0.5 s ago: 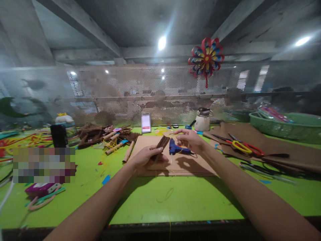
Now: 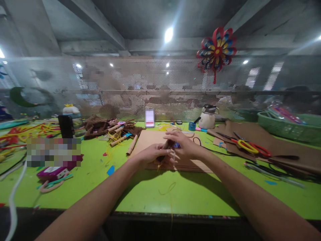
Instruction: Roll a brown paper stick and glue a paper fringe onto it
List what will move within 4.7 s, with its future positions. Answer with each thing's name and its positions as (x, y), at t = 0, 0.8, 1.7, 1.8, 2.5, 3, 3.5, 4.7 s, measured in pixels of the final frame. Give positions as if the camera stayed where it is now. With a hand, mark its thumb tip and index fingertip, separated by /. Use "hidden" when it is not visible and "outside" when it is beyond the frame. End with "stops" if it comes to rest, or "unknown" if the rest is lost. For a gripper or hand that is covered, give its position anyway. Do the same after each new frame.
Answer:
folded brown paper strip bundle: (164, 151) (171, 131) (170, 128) (168, 130) (176, 133) (168, 138) (183, 127) (182, 125)
thin yellow string: (170, 186) (148, 177) (159, 179) (156, 182) (166, 181) (161, 180) (166, 180) (143, 181)
left hand: (172, 152)/(174, 153) (155, 133)/(155, 138) (146, 131)/(143, 130) (148, 131)/(147, 127) (144, 124)/(141, 131) (120, 124)/(117, 129) unknown
right hand: (174, 148)/(165, 140) (179, 136)/(176, 136) (172, 135)/(173, 138) (173, 137)/(174, 140) (183, 138)/(186, 141) (178, 142)/(179, 145) (190, 131)/(190, 133) (190, 131)/(191, 134)

